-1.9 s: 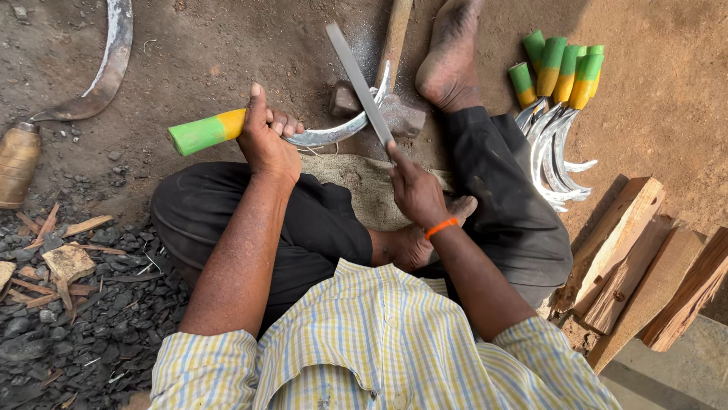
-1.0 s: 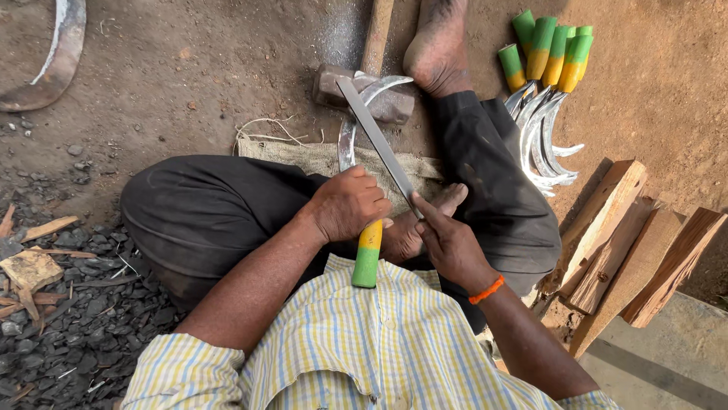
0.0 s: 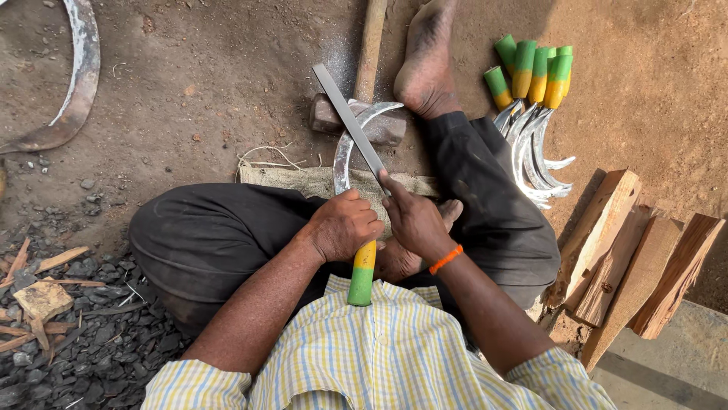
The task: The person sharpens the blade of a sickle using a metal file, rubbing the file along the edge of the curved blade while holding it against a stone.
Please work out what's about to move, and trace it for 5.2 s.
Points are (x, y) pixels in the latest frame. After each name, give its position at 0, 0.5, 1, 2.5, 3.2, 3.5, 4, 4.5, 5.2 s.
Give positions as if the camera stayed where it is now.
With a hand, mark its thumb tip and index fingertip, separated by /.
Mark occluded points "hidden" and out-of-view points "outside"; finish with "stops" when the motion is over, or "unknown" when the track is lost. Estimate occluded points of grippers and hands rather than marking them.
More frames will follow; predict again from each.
flat metal file with wooden handle: (362, 139) (368, 99) (355, 88) (381, 157) (425, 142) (397, 141) (374, 147) (395, 169) (395, 169)
sickle with green and yellow handle: (341, 180) (348, 176) (259, 127) (350, 200) (254, 156) outside outside stops
bunch of sickles with green and yellow handles: (529, 120) (529, 120) (529, 120) (529, 120) (529, 120) (529, 120) (529, 120) (542, 112) (553, 119)
left hand: (378, 249)/(367, 233) (391, 245)/(385, 219) (206, 54)/(212, 78) (406, 253)/(396, 248) (211, 108)/(214, 112) outside (51, 164)/(31, 153) (172, 178)/(122, 159) (202, 190)/(157, 178)
right hand: (385, 206)/(384, 177) (388, 160)/(385, 131) (381, 152)/(378, 127) (406, 211)/(402, 182) (426, 201)/(432, 173) (406, 195)/(416, 163) (392, 205)/(404, 172) (516, 130)/(564, 115) (523, 127)/(586, 123)

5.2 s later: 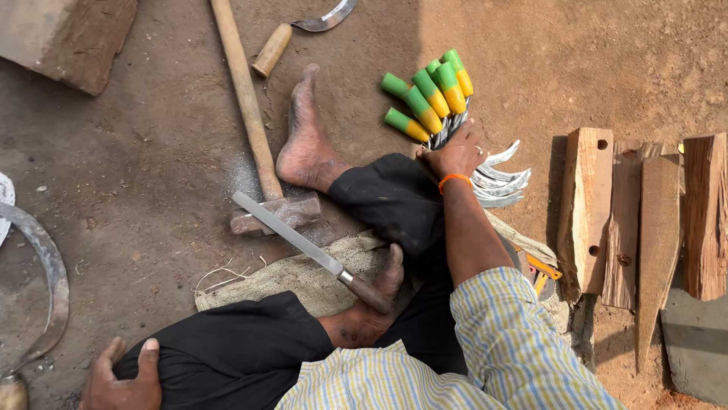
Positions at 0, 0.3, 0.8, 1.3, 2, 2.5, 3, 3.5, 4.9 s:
flat metal file with wooden handle: (312, 251) (312, 251) (312, 251) (312, 251) (312, 251) (314, 234) (340, 224) (336, 230) (361, 233)
sickle with green and yellow handle: outside outside outside outside outside outside outside outside (48, 312)
bunch of sickles with green and yellow handles: (449, 128) (468, 135) (466, 135) (281, 120) outside outside stops
large sickle with wooden handle: (39, 299) (39, 299) (39, 299) (39, 299) (39, 299) (39, 299) (39, 299) (39, 299) (232, 270)
left hand: (150, 347)/(113, 353) (165, 337)/(127, 336) (143, 367)/(104, 364) (146, 363)/(107, 362) (111, 376)/(87, 372) (132, 323)/(104, 322) (56, 347)/(46, 339) (67, 356)/(61, 356) (258, 351)/(235, 342)
right hand: (418, 152)/(475, 119) (433, 157)/(477, 126) (434, 158)/(467, 128) (249, 189)/(237, 140) outside (296, 259)/(277, 226) (365, 277)/(362, 240) (373, 283)/(368, 244) (389, 294)/(386, 261)

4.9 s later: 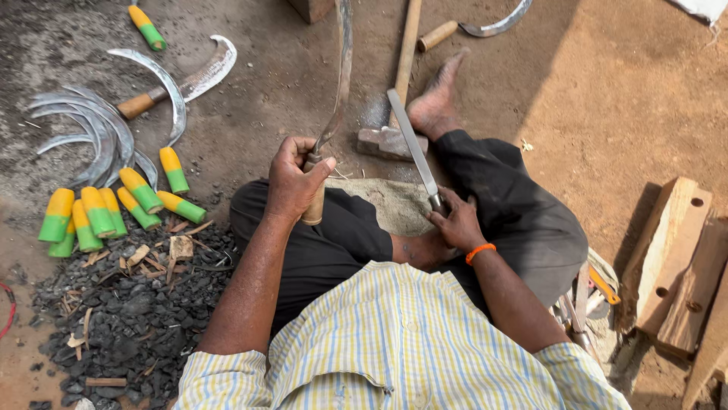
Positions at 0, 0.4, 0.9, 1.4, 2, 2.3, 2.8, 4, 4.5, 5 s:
flat metal file with wooden handle: (422, 165) (474, 140) (469, 160) (461, 135) (383, 112) (380, 117) (384, 125) (392, 161) (392, 161) (371, 108)
sickle with green and yellow handle: (179, 125) (179, 125) (179, 125) (179, 125) (179, 125) (179, 125) (193, 122) hidden hidden hidden
large sickle with wooden handle: (341, 97) (395, 137) (353, 123) (316, 111) (381, 105) stops
left hand: (330, 164)/(317, 153) (385, 183)/(377, 167) (353, 125)/(345, 112) (292, 144)/(291, 134) (347, 128)/(346, 130) (310, 118)/(299, 116) (185, 148)/(164, 138) (359, 142)/(365, 128) (364, 146)/(365, 131) (344, 131)/(338, 133)
right hand: (427, 215)/(436, 188) (455, 194)/(471, 169) (450, 202)/(463, 180) (443, 194)/(457, 171) (399, 153)/(402, 123) (396, 156)/(395, 134) (395, 160)/(395, 137) (403, 186)/(401, 162) (404, 194)/(401, 165) (390, 137)/(387, 121)

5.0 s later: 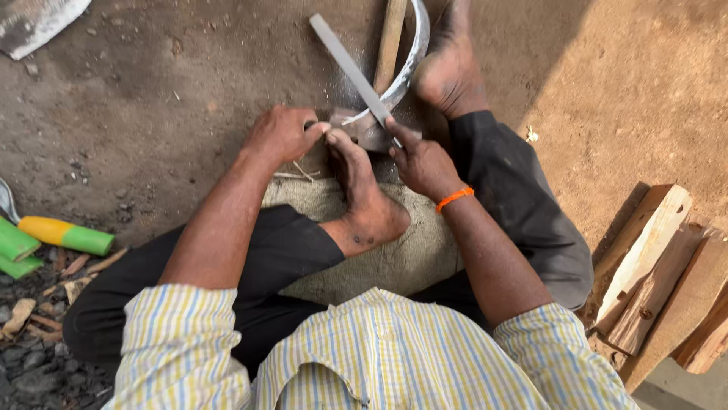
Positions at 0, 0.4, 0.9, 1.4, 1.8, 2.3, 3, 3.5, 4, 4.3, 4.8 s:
flat metal file with wooden handle: (366, 91) (374, 85) (392, 131) (389, 113) (407, 139) (405, 140) (387, 106) (411, 191) (415, 173) (406, 102) (405, 100)
large sickle with wooden handle: (389, 100) (397, 88) (400, 106) (400, 106) (400, 106) (400, 106) (392, 107) (386, 122) stops
left hand: (323, 126)/(312, 121) (328, 115)/(316, 103) (340, 80)/(339, 74) (349, 63)/(331, 56) (359, 105)/(356, 79) (364, 116)/(353, 76) (330, 131)/(309, 130) (367, 164)/(370, 124) (362, 144)/(362, 114) (372, 57)/(364, 30) (373, 62)/(362, 18)
right hand: (394, 147)/(390, 118) (398, 153)/(398, 118) (427, 192)/(423, 156) (416, 169)/(412, 135) (442, 198)/(437, 167) (438, 193)/(433, 164) (409, 166)/(408, 135) (432, 257)/(432, 220) (437, 237)/(438, 201) (429, 160)/(428, 129) (428, 157)/(427, 123)

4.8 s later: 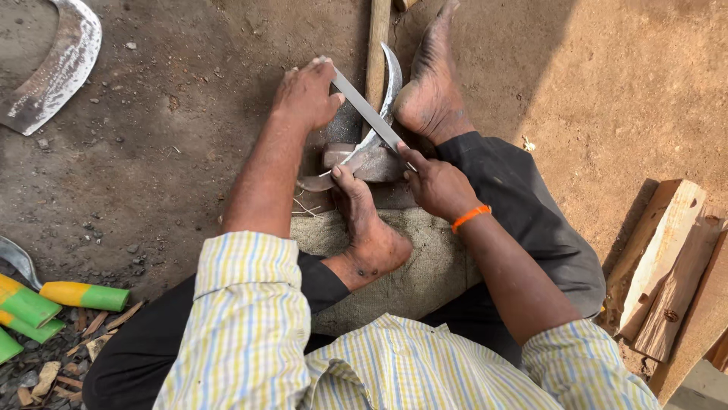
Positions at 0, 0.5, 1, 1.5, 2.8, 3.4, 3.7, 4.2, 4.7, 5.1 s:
flat metal file with wooden handle: (380, 125) (376, 142) (385, 150) (372, 149) (395, 164) (411, 214) (384, 122) (385, 126) (387, 120) (387, 156)
large sickle with wooden handle: (359, 154) (359, 154) (359, 154) (339, 182) (345, 175) stops
left hand: (344, 95)/(329, 56) (338, 105)/(330, 79) (350, 129)/(333, 88) (297, 176)/(280, 167) (346, 135)/(340, 119) (365, 201)/(363, 160) (352, 97)/(340, 75) (349, 96)/(333, 66) (348, 88)/(336, 65) (356, 132)/(337, 92)
right hand: (409, 176)/(403, 144) (404, 199)/(396, 165) (419, 200)/(402, 170) (404, 212)/(392, 174) (433, 236)/(418, 190) (446, 291)/(430, 239) (423, 191)/(408, 146) (423, 183)/(405, 143) (423, 186)/(410, 142) (424, 223)/(407, 179)

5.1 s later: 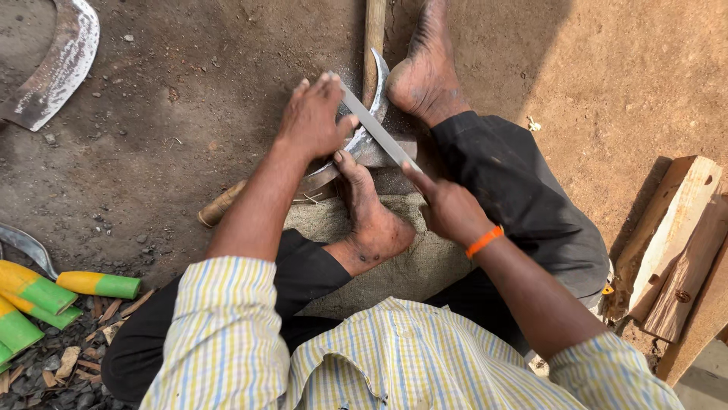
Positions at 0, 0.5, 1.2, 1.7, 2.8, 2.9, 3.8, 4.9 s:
flat metal file with wooden handle: (387, 142) (398, 153) (390, 171) (395, 164) (415, 209) (407, 180) (408, 207) (423, 181)
large sickle with wooden handle: (338, 164) (338, 164) (312, 185) (287, 176) stops
left hand: (354, 119)/(334, 79) (371, 129)/(353, 91) (329, 152)/(327, 126) (355, 139)/(349, 115) (368, 184)/(362, 144) (367, 164)/(359, 117) (351, 174)/(355, 141) (362, 155)/(362, 126)
right hand: (427, 209)/(408, 165) (435, 218)/(419, 179) (427, 250)/(415, 199) (434, 242)/(419, 191) (446, 274)/(434, 222) (445, 254)/(429, 204) (441, 268)/(425, 219) (465, 255)/(439, 203)

